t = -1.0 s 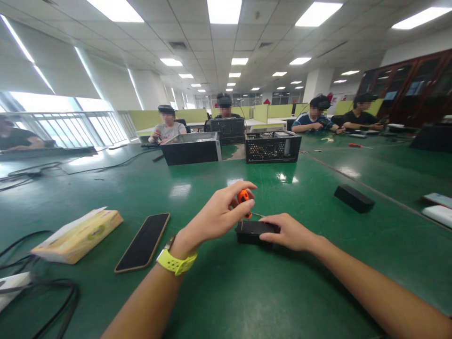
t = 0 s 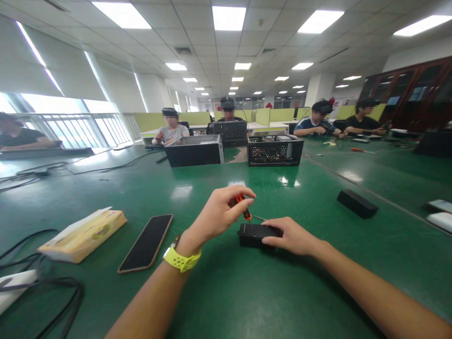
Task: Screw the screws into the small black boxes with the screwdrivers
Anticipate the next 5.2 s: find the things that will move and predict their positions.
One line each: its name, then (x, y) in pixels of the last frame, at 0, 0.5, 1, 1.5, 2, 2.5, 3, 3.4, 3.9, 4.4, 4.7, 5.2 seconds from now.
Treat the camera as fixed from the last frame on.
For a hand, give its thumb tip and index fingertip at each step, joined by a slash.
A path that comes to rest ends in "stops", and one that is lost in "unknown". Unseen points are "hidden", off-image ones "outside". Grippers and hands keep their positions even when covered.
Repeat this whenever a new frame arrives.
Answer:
orange and black screwdriver: (244, 208) (242, 209) (241, 208) (245, 208) (245, 205) (246, 204) (235, 197) (241, 210) (248, 223) stops
thin clear screwdriver: (262, 218) (262, 219) (262, 219) (263, 219) (263, 219) (263, 219) (273, 224) (274, 223) (297, 213) stops
left hand: (253, 203)/(255, 200) (250, 200)/(252, 198) (248, 203)/(251, 197) (249, 207)/(255, 196) (252, 211)/(257, 194) (253, 206)/(256, 191) (238, 201)/(244, 199) (260, 246)/(258, 222) (259, 243)/(256, 226) stops
right hand: (264, 242)/(259, 232) (264, 242)/(259, 232) (264, 242)/(260, 232) (264, 242)/(260, 232) (264, 243)/(259, 232) (264, 242)/(259, 232) (266, 229)/(263, 223) (278, 226)/(282, 223) (302, 203)/(302, 205) (302, 206)/(303, 208) (302, 208)/(302, 210) (303, 209)/(305, 212)

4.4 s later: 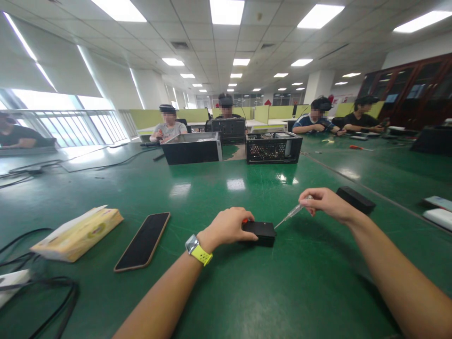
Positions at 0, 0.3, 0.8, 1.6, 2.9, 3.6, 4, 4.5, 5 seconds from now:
orange and black screwdriver: (245, 221) (246, 221) (245, 221) (243, 217) (227, 204) stops
thin clear screwdriver: (295, 211) (295, 212) (295, 213) (294, 215) (330, 190) (328, 191) (330, 190) (341, 183) (361, 193)
small black box: (257, 234) (258, 234) (257, 234) (256, 229) (315, 195) (314, 195) (315, 194) (318, 191) (318, 191)
left hand: (257, 239)/(253, 224) (258, 239)/(253, 223) (258, 238)/(253, 223) (256, 237)/(252, 221) (242, 206)/(239, 207) stops
right hand: (301, 203)/(301, 205) (300, 205)/(300, 207) (301, 206)/(303, 209) (303, 221)/(303, 223) (320, 196)/(330, 196) (316, 193)/(327, 190) (320, 191)/(330, 191) (327, 182)/(343, 181) (337, 188)/(342, 184)

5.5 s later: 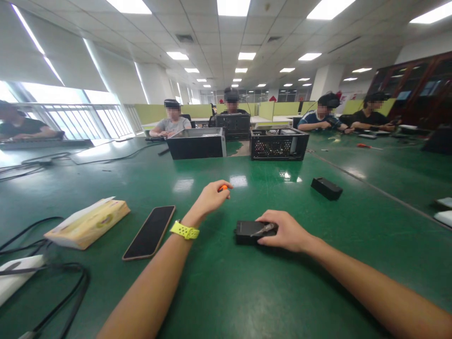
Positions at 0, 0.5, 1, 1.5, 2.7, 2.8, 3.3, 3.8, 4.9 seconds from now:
orange and black screwdriver: (225, 188) (233, 193) (248, 195) (251, 197) (260, 197) (260, 197) (261, 194) (259, 195) (260, 191)
thin clear screwdriver: (266, 229) (276, 229) (285, 230) (282, 206) (285, 208) stops
left hand: (229, 194)/(235, 190) (233, 173)/(232, 177) (250, 182)/(250, 179) (257, 189)/(253, 182) (265, 194)/(269, 185) (268, 195)/(268, 185) (268, 195)/(269, 180) (264, 189)/(270, 176) (262, 191)/(267, 178)

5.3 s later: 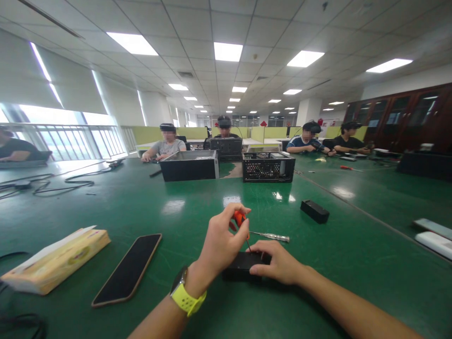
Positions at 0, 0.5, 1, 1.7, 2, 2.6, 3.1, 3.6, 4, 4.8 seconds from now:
left hand: (246, 221)/(249, 213) (247, 220)/(253, 209) (251, 222)/(253, 210) (249, 224)/(253, 214) (251, 222)/(257, 207) (250, 223)/(252, 208) (249, 223)/(249, 210) (250, 226)/(251, 213) (253, 225)/(257, 215) (250, 224)/(250, 207)
right hand: (250, 274)/(247, 256) (250, 274)/(247, 256) (249, 273)/(246, 258) (248, 274)/(246, 259) (249, 274)/(246, 258) (250, 276)/(246, 257) (250, 275)/(246, 256) (252, 287)/(246, 255) (252, 283)/(248, 258) (252, 281)/(247, 257)

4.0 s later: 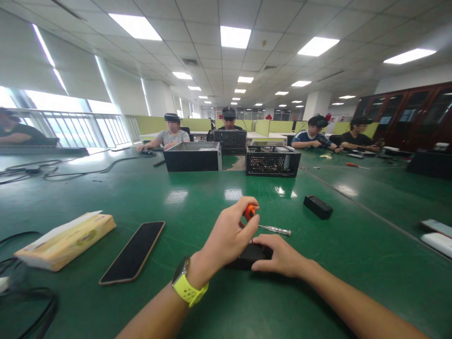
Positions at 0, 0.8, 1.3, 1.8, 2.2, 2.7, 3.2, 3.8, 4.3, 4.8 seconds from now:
left hand: (257, 217)/(261, 207) (253, 215)/(254, 198) (253, 214)/(252, 201) (254, 216)/(256, 201) (253, 217)/(256, 205) (252, 216)/(255, 200) (254, 216)/(255, 204) (252, 212)/(255, 203) (257, 218)/(260, 206) (258, 221)/(259, 209)

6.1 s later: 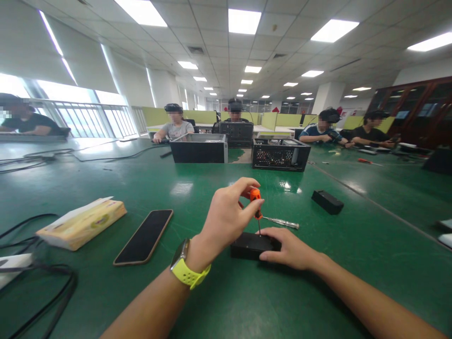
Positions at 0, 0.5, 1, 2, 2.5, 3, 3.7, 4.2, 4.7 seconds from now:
orange and black screwdriver: (256, 203) (244, 206) (247, 207) (248, 206) (250, 209) (249, 210) (253, 207) stops
left hand: (260, 201)/(261, 187) (247, 196)/(250, 189) (251, 199)/(253, 192) (253, 200)/(255, 193) (257, 205)/(256, 196) (259, 206)/(259, 198) (258, 206)/(264, 193) stops
right hand: (261, 260)/(256, 237) (262, 260)/(255, 238) (261, 258)/(254, 237) (261, 250)/(254, 236) stops

